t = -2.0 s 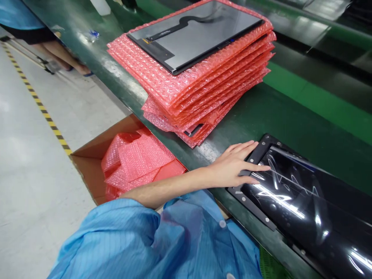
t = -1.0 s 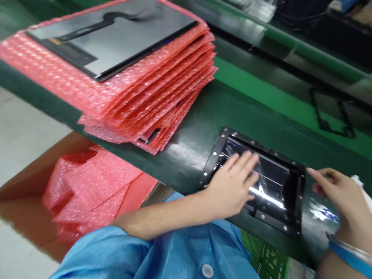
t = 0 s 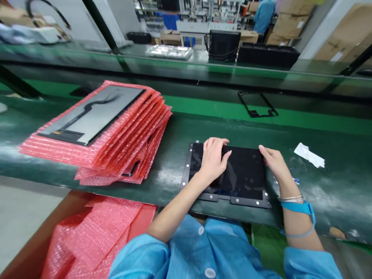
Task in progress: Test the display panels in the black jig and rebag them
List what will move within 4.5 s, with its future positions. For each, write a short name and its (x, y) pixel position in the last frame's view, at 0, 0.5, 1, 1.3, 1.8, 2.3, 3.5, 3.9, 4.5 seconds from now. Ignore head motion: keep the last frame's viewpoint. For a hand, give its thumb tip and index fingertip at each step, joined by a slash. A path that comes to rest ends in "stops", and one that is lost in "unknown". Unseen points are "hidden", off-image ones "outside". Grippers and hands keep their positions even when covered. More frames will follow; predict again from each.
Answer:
display panel with flex cable: (228, 170) (227, 161) (199, 101) (173, 76) (168, 97) stops
display panel with flex cable: (93, 114) (93, 114) (93, 114) (93, 114) (93, 114) (99, 114) (130, 99) (210, 158) (204, 145)
thin black plastic frame: (257, 104) (257, 104) (257, 104) (257, 104) (231, 102) (247, 172) stops
left hand: (228, 151)/(229, 145) (192, 131)/(198, 140) (173, 123)/(187, 127) (177, 128)/(193, 137) (193, 139)/(206, 147) (84, 116)/(83, 111) (89, 122)/(76, 107) (190, 154)/(189, 150) (190, 144)/(188, 136)

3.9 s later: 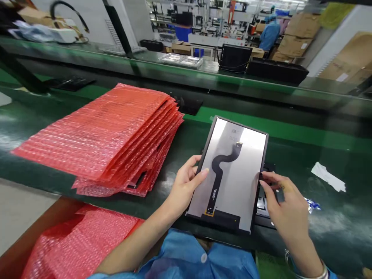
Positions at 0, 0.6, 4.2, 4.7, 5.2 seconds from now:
display panel with flex cable: (229, 174) (222, 159) (246, 190) (231, 185) (234, 186)
left hand: (214, 170)/(208, 164) (211, 157)/(206, 148) (214, 186)/(216, 174) (279, 233)/(275, 215) (242, 169)/(240, 157)
right hand: (267, 181)/(263, 178) (302, 193)/(302, 198) (276, 169)/(288, 185) (263, 167)/(277, 173) (268, 163)/(276, 173)

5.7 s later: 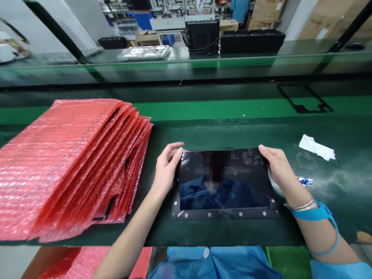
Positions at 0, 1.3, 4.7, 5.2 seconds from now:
display panel with flex cable: (224, 179) (170, 108) stops
display panel with flex cable: hidden hidden (158, 203) (202, 191)
thin black plastic frame: (304, 98) (278, 98) (246, 190) (246, 190)
left hand: (186, 149)/(185, 147) (142, 143)/(155, 143) (102, 223)/(108, 185) (179, 207)/(174, 180)
right hand: (258, 147)/(260, 161) (264, 106)/(272, 104) unknown

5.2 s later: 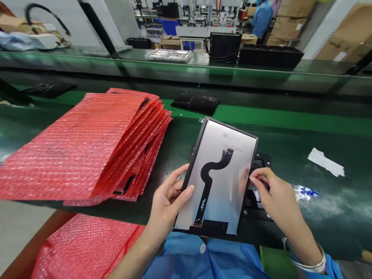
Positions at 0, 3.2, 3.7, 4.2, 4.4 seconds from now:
display panel with flex cable: (216, 180) (229, 186) (229, 181) (226, 176) (226, 173)
left hand: (198, 186)/(192, 166) (197, 186)/(203, 175) (269, 224)/(270, 202) (240, 178)/(238, 159) (237, 173)/(234, 156)

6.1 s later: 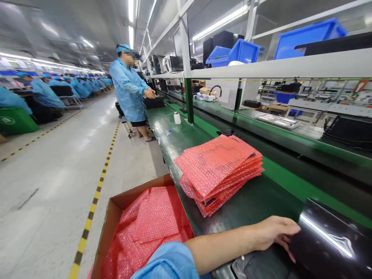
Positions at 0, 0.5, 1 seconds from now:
display panel with flex cable: (334, 244) outside (322, 175)
left hand: (303, 231)/(297, 238) (311, 241)/(312, 241) (280, 189)/(284, 191)

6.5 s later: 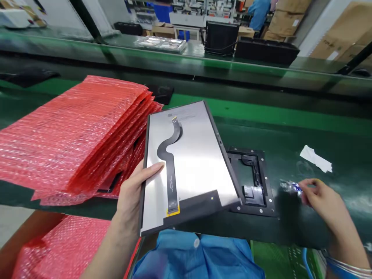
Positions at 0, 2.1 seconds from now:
display panel with flex cable: (186, 167) (224, 182)
left hand: (168, 163)/(166, 152) (193, 189)/(197, 172)

